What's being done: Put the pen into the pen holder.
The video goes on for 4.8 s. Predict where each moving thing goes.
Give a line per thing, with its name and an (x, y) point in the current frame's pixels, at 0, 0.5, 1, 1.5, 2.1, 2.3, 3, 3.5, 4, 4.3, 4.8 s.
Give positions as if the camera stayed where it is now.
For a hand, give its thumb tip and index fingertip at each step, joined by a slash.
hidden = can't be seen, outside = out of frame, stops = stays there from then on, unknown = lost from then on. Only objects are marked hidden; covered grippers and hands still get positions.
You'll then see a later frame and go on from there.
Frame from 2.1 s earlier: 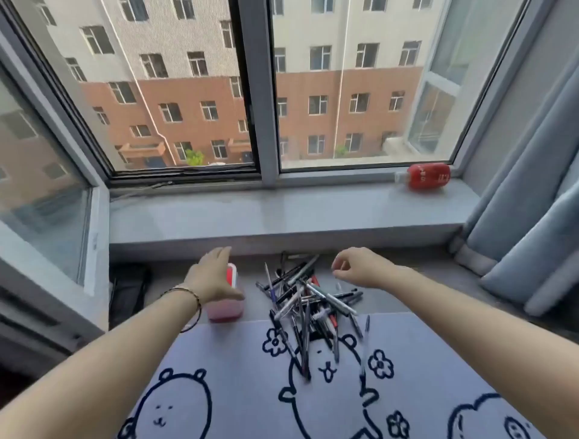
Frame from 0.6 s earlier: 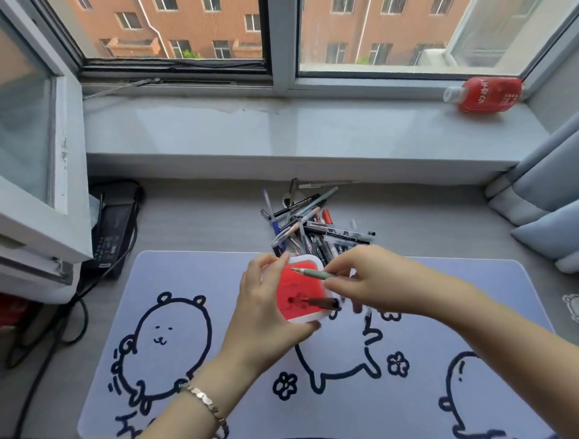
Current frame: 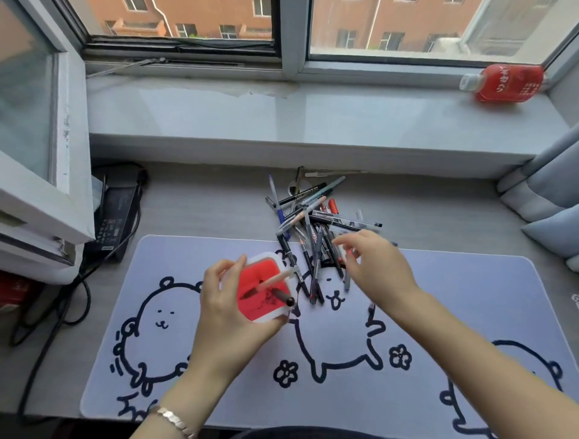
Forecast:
red and white pen holder: (263, 290) (247, 290) (244, 279) (267, 281) (320, 266) (349, 245) (370, 244) (354, 275) (385, 247) (392, 230) (386, 246)
pastel pen with green grip: (270, 283) (250, 285) (247, 275) (269, 278) (337, 262) (364, 245) (387, 247) (352, 288) hidden hidden hidden
pair of dark and clear gel pens: hidden (308, 276) (288, 260) (333, 232) (314, 250) (343, 225) (369, 225) (370, 220) (371, 216) (382, 198) (376, 212)
pale pink pen: (302, 215) (302, 215) (302, 215) (302, 215) (302, 215) (302, 215) (304, 183) (342, 210) (378, 237) (386, 221) (381, 237)
bunch of black pens: (301, 195) (301, 195) (301, 195) (301, 195) (301, 195) (301, 195) (301, 195) (301, 195) (301, 195) (309, 192) (316, 218)
left hand: (288, 318)/(249, 253) (271, 316)/(230, 255) (270, 305)/(228, 245) (289, 310)/(253, 244) (344, 307)/(310, 216) (310, 230)/(296, 197) (292, 203)/(302, 194) (357, 250)/(348, 247) (294, 197)/(294, 178) (288, 201)/(297, 190) (315, 229)/(305, 234)
right hand: (351, 249)/(331, 238) (333, 272)/(319, 266) (322, 263)/(307, 253) (306, 234)/(303, 236) (316, 316)/(330, 223) (337, 281)/(362, 206) (354, 272)/(388, 208) (335, 312)/(364, 234) (371, 274)/(405, 211) (391, 248)/(416, 202) (377, 268)/(410, 214)

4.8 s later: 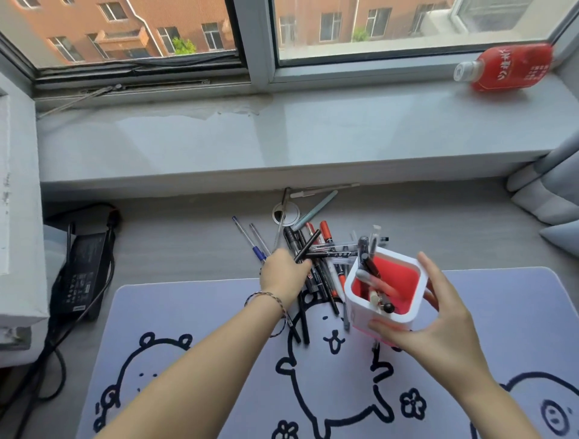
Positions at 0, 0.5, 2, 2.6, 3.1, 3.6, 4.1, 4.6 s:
red and white pen holder: (385, 292) (389, 323) (312, 388) (284, 377) (288, 372) (302, 371) (289, 370) (311, 386)
pair of dark and clear gel pens: (367, 254) (371, 280) hidden hidden hidden hidden hidden hidden
pale pink pen: (376, 284) (380, 313) hidden hidden hidden hidden hidden hidden
bunch of black pens: (305, 248) (309, 248) (293, 386) (265, 383) (268, 374) hidden hidden hidden
pair of translucent gray pens: hidden hidden (388, 331) (376, 284) (408, 335) (328, 340) (407, 379) (326, 400)
left hand: (306, 260)/(293, 270) (307, 263)/(299, 270) outside/(317, 333) (315, 422)/(274, 322) (311, 403)/(274, 325) (334, 404)/(289, 309) (318, 396)/(267, 315) (341, 421)/(305, 327)
right hand: (374, 333)/(409, 250) (371, 363)/(412, 280) outside/(329, 327) (379, 291)/(391, 279) (388, 302)/(382, 315) (306, 365)/(307, 372) (381, 343)/(363, 324) (345, 373)/(326, 348)

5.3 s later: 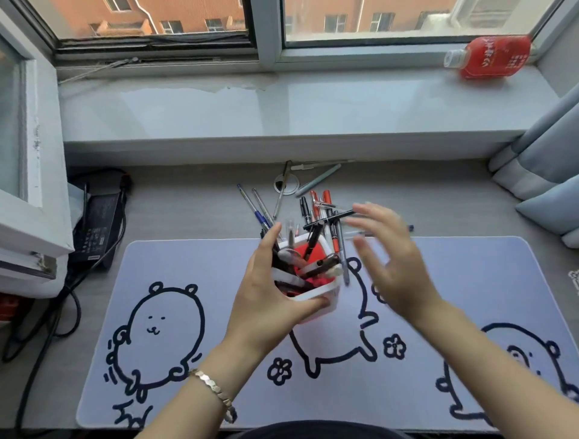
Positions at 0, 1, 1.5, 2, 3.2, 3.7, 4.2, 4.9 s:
red and white pen holder: (307, 274) (266, 268) (291, 277) (309, 291) (272, 268) (254, 275) (283, 276) (299, 291)
pair of translucent gray pens: (318, 268) (276, 265) hidden hidden hidden hidden hidden hidden
black pen and frosted-cap blue pen bunch: (333, 219) (328, 217) (343, 234) (351, 250) (287, 259) (268, 268) hidden hidden
pair of black gel pens: (306, 211) (306, 211) (306, 211) (306, 211) (306, 211) (289, 204) (296, 246) (290, 293)
left hand: (338, 302)/(292, 221) (297, 300)/(251, 221) (320, 311)/(286, 228) (333, 327)/(300, 239) (299, 290)/(253, 223) (284, 296)/(232, 232) (318, 308)/(280, 233) (327, 325)/(295, 243)
right hand: (349, 232)/(340, 219) (317, 218)/(309, 207) (318, 233)/(336, 187) (362, 220)/(359, 214) (326, 207)/(317, 207) (307, 226)/(309, 225) (291, 266)/(290, 264) (320, 269)/(307, 242)

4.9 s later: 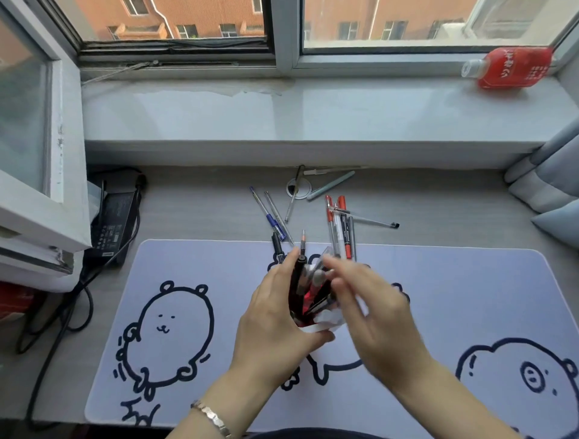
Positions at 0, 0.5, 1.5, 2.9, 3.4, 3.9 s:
red and white pen holder: (315, 297) (286, 287) (264, 271) (255, 275) (258, 270) (226, 272)
pair of black gel pens: (318, 300) (300, 269) hidden hidden hidden hidden
red pen and white pen bunch: (335, 226) (335, 226) (322, 232) hidden (271, 262) (237, 261)
black pen and slim pencil bunch: (289, 244) (289, 244) (289, 244) (289, 244) (289, 244) (263, 256)
left hand: (340, 333)/(311, 249) (312, 312)/(272, 247) (288, 296)/(252, 232) (257, 264)/(241, 226) (279, 293)/(244, 236) (252, 295)/(210, 240)
right hand: (338, 276)/(324, 249) (336, 225)/(331, 220) (298, 225)/(293, 227) (260, 252)/(256, 229) (300, 232)/(308, 233) (269, 247)/(297, 238)

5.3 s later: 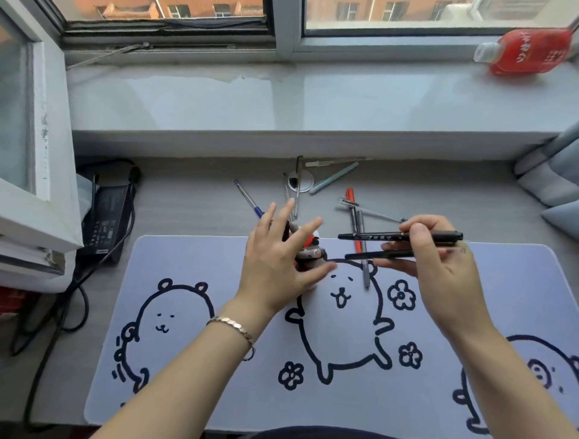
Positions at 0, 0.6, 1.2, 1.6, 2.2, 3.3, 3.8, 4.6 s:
black pen and slim pencil bunch: (403, 244) (312, 243) (310, 238) (310, 238) hidden hidden hidden hidden
red-capped pen and gray pen bunch: (358, 234) (358, 234) (358, 234) (343, 238) (330, 220) (298, 266) stops
teal pen and clear pen bunch: (334, 177) (334, 177) (334, 177) (334, 177) (334, 177) (334, 177) (334, 177) (344, 191)
left hand: (332, 259)/(318, 218) (305, 268)/(288, 210) (307, 280)/(289, 215) (307, 282)/(287, 216) (306, 283)/(288, 217) (314, 279)/(292, 218) (311, 274)/(290, 216) (309, 279)/(292, 215)
right hand: (413, 221)/(398, 230) (301, 241)/(310, 226) (352, 198)/(357, 194) (341, 234)/(354, 234) (306, 244)/(301, 235) (299, 242)/(281, 224) (331, 200)/(326, 188) (320, 192)/(321, 187)

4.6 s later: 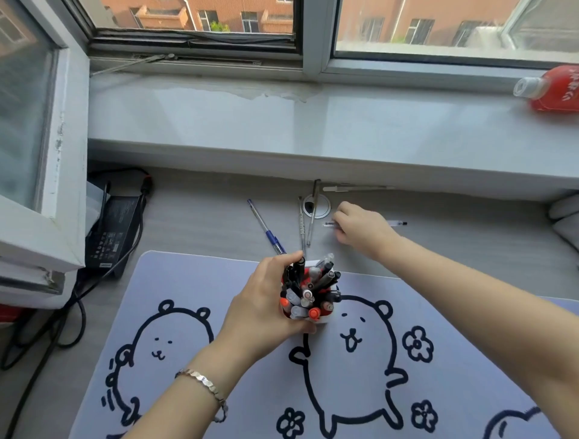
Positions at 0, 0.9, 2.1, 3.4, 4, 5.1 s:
teal pen and clear pen bunch: (362, 223) (336, 293) (328, 296) hidden hidden hidden
white pen and gold pen bunch: (334, 196) (334, 196) (334, 196) (329, 220) (384, 305) (474, 292)
left hand: (320, 326)/(307, 253) (327, 328)/(307, 255) (324, 326)/(295, 241) (317, 325)/(296, 247) (343, 331)/(312, 261) (329, 305)/(305, 240)
right hand: (337, 221)/(338, 215) (317, 308)/(315, 281) (362, 214)/(349, 196) (318, 203)/(322, 205) (372, 261)/(366, 243) (453, 251)/(472, 241)

